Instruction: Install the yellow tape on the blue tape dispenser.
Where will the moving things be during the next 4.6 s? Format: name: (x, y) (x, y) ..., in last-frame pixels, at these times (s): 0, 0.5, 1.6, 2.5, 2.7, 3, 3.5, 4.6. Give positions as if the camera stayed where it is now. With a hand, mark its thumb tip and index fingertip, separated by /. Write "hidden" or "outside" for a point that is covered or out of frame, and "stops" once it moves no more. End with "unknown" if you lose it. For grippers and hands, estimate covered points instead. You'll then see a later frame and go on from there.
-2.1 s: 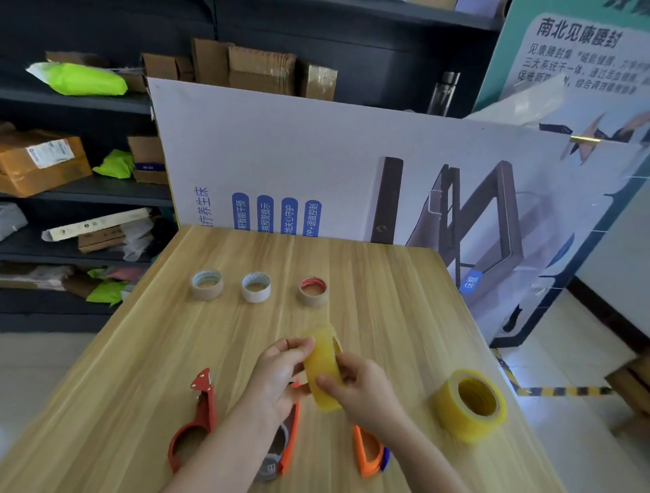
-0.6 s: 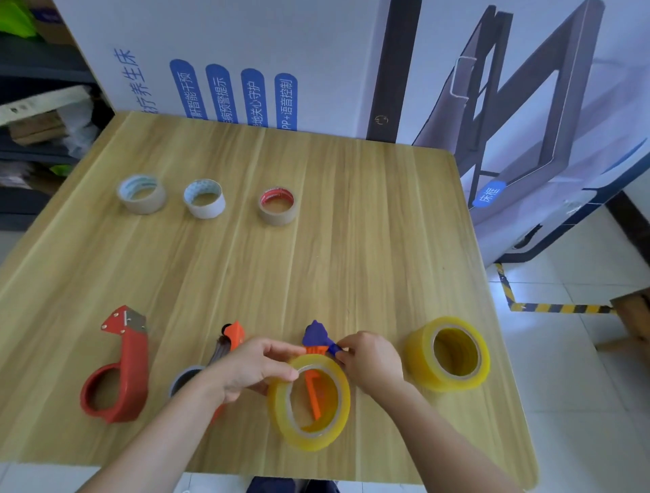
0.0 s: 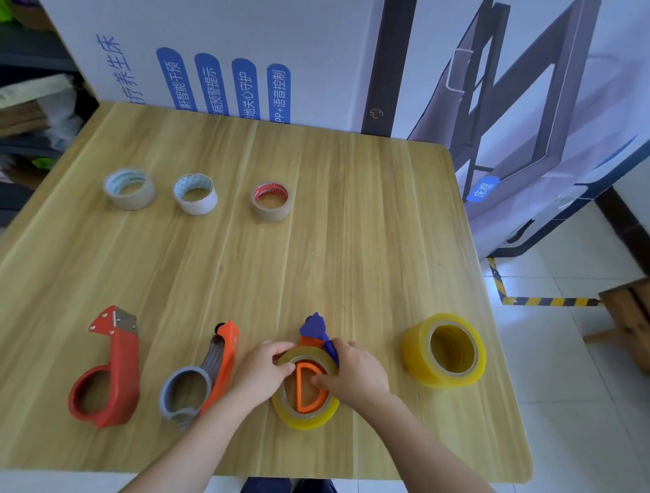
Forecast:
yellow tape roll: (306, 388) (295, 363) (272, 255) (282, 245) (293, 240) (290, 231) (286, 221) (283, 233)
blue tape dispenser with orange hub: (314, 366) (307, 334) (189, 222) hidden hidden hidden hidden (218, 164)
left hand: (293, 363)/(294, 341) (255, 304)/(276, 306) (252, 201)/(225, 178) (243, 193)/(176, 0) (249, 160)/outside (311, 183)/(283, 143) (230, 78)/(232, 95) outside/(139, 21)
right hand: (312, 374)/(330, 350) (309, 344)/(318, 329) (217, 293)/(233, 223) (228, 223)/(242, 188) (227, 219)/(269, 201) (198, 250)/(290, 211) (202, 263)/(293, 218) (244, 227)/(273, 228)

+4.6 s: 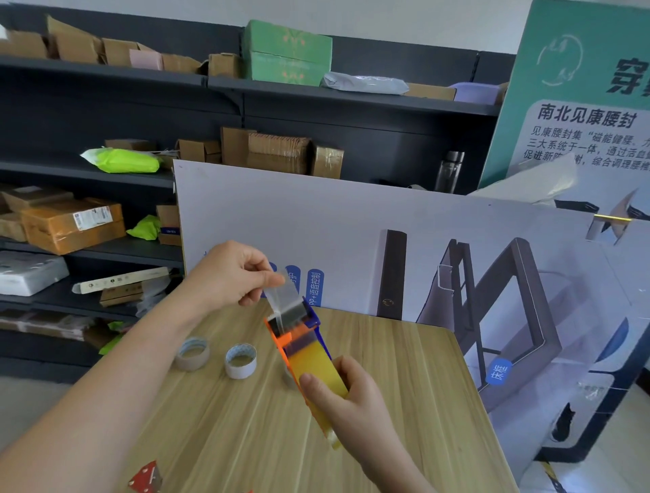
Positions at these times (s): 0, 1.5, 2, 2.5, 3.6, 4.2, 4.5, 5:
yellow tape roll: (320, 386) (306, 412) (305, 416) (316, 411) (326, 381) (335, 413) (378, 464) outside
blue tape dispenser with orange hub: (303, 351) (289, 375) (288, 381) (300, 383) (321, 356) (330, 378) (358, 414) outside
left hand: (284, 278)/(270, 286) (243, 249)/(237, 264) (225, 230)/(219, 242) (238, 312)/(227, 307) (301, 398)/(302, 398) (301, 429)/(314, 429) (337, 489)/(339, 488) outside
right hand: (302, 380)/(314, 384) (295, 399)/(294, 400) (298, 416)/(295, 409) (329, 386)/(313, 388) (344, 345)/(332, 350) (356, 367)/(338, 374) (392, 410)/(374, 415) outside

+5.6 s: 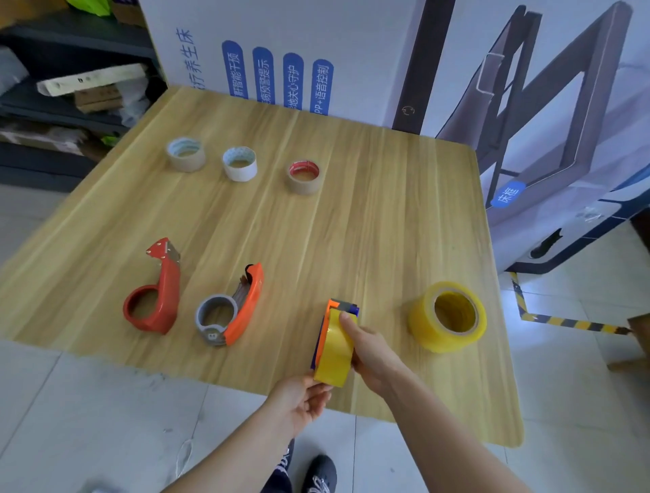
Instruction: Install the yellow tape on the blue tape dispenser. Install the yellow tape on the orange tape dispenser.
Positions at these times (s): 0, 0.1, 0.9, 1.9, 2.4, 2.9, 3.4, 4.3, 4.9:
yellow tape roll: (335, 348) (333, 348) (336, 330) (336, 330) (336, 330) (336, 330) (336, 330) (336, 330) hidden
blue tape dispenser with orange hub: (327, 333) (325, 333) (331, 314) stops
yellow tape roll: (452, 314) (452, 314) (452, 314) (452, 312) (455, 247) (412, 190) (240, 136) (176, 135) (77, 89)
left hand: (325, 385)/(329, 381) (325, 386)/(328, 382) (310, 312)/(309, 317) (435, 290)/(435, 280) (429, 231)/(422, 213) (382, 186)/(387, 155) (227, 135)/(234, 105) (167, 143)/(184, 104) (89, 93)/(104, 50)
right hand: (339, 316)/(331, 334) (335, 318)/(329, 335) (373, 313)/(385, 313) (478, 311)/(483, 311) (477, 241)/(484, 235) (448, 166)/(408, 181) (224, 133)/(206, 108) (137, 114)/(95, 78) (36, 57)/(1, 24)

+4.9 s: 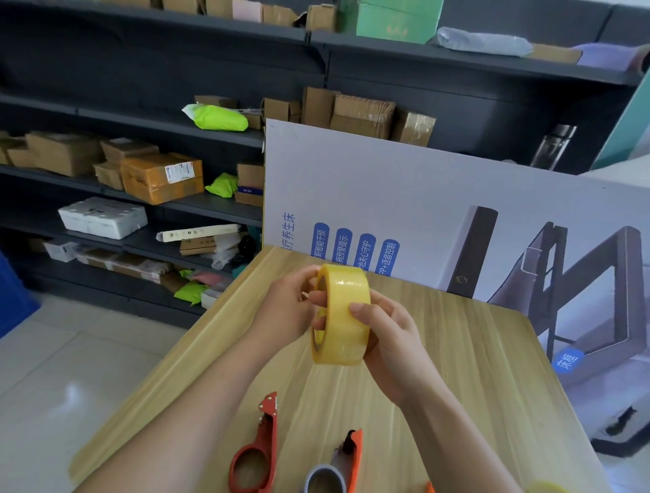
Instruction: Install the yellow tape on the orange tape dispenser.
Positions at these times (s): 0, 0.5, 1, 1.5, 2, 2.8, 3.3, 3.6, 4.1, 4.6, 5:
yellow tape roll: (340, 314) (286, 296) (304, 294) (323, 302) (348, 293) (361, 295) (355, 301) (345, 311) (335, 349) (325, 391) (339, 385)
left hand: (314, 301)/(337, 281) (291, 277)/(302, 262) (316, 269)/(321, 252) (333, 269)/(345, 257) (342, 274)/(339, 258) (336, 272)/(338, 280) (340, 275)/(342, 279) (336, 271)/(335, 278) (333, 314)/(350, 314) (331, 341)/(327, 346) (320, 360)/(318, 366)
right hand: (347, 308)/(324, 286) (299, 284)/(280, 282) (312, 282)/(304, 274) (324, 292)/(325, 296) (344, 293)/(347, 301) (348, 301)/(353, 309) (340, 305)/(346, 313) (349, 305)/(344, 305) (346, 322)/(339, 335) (342, 335)/(351, 336) (316, 386)/(336, 395)

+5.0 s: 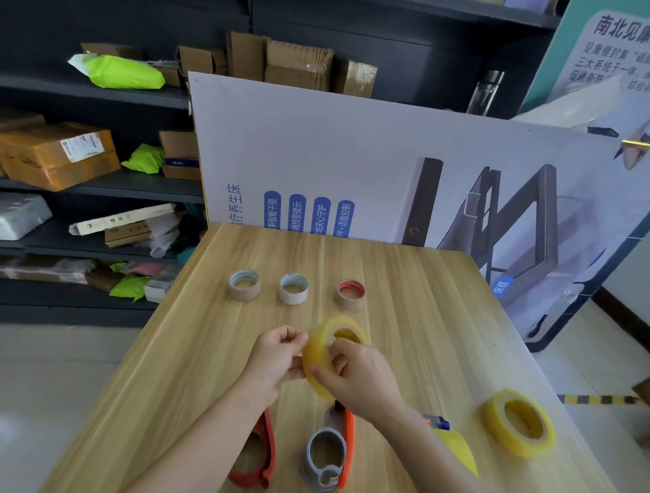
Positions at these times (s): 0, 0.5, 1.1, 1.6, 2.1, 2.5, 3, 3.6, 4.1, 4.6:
yellow tape roll: (335, 356) (326, 381) (319, 451) (323, 454) (323, 455) (319, 462) (322, 410) (343, 327) (339, 287) (348, 292)
orange tape dispenser with grey hub: (331, 447) (331, 447) (348, 421) (348, 419) (347, 421) (340, 423) (347, 369) (357, 272) (342, 227) (367, 222)
left hand: (307, 335)/(306, 342) (320, 368)/(312, 352) (322, 426)/(326, 413) (332, 437)/(338, 414) (323, 418)/(330, 408) (322, 419)/(324, 422) (304, 353)/(314, 361) (348, 338)/(328, 273) (295, 223)/(330, 232) (330, 216)/(332, 195)
right hand: (309, 362)/(330, 366) (314, 379)/(328, 384) (360, 418)/(362, 428) (362, 412)/(358, 409) (358, 412)/(355, 409) (331, 422)/(344, 422) (340, 400)/(343, 376) (346, 310)/(351, 282) (342, 289)/(330, 294) (342, 278)/(330, 276)

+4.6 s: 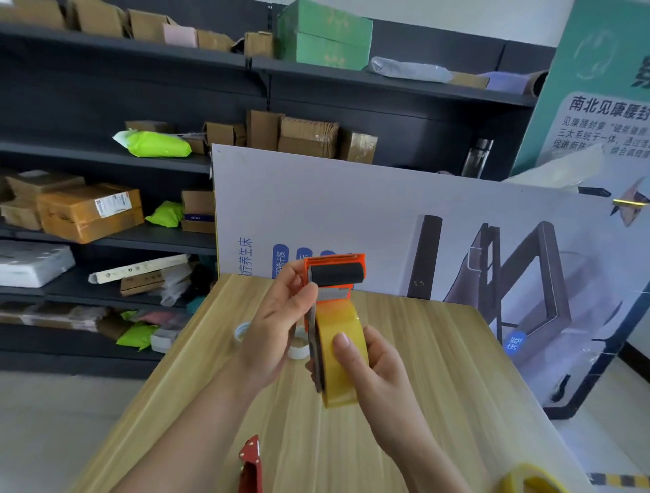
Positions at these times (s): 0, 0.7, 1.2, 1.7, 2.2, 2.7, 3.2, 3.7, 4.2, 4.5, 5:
yellow tape roll: (340, 353) (330, 355) (327, 356) (323, 379) (325, 385) (317, 378) (297, 383) (296, 387) (294, 384) (295, 382) (311, 390)
orange tape dispenser with grey hub: (327, 313) (322, 313) (315, 312) (303, 340) (295, 350) (295, 339) (275, 343) (275, 347) (277, 343) (273, 341) (282, 354)
left hand: (323, 282)/(327, 261) (324, 320)/(312, 315) (316, 326)/(305, 325) (303, 306)/(307, 312) (325, 290)/(317, 294) (285, 276)/(280, 288) (245, 251)/(241, 265) (226, 233)/(225, 245) (221, 222)/(223, 234) (208, 213)/(211, 228) (232, 268)/(225, 268)
right hand: (334, 339)/(325, 336) (318, 355)/(316, 344) (305, 358)/(321, 364) (305, 373)/(305, 366) (298, 371)/(310, 370) (300, 376)/(312, 369) (280, 351)/(297, 375) (284, 365)/(297, 382) (280, 373)/(291, 379) (278, 374)/(294, 384) (306, 377)/(303, 379)

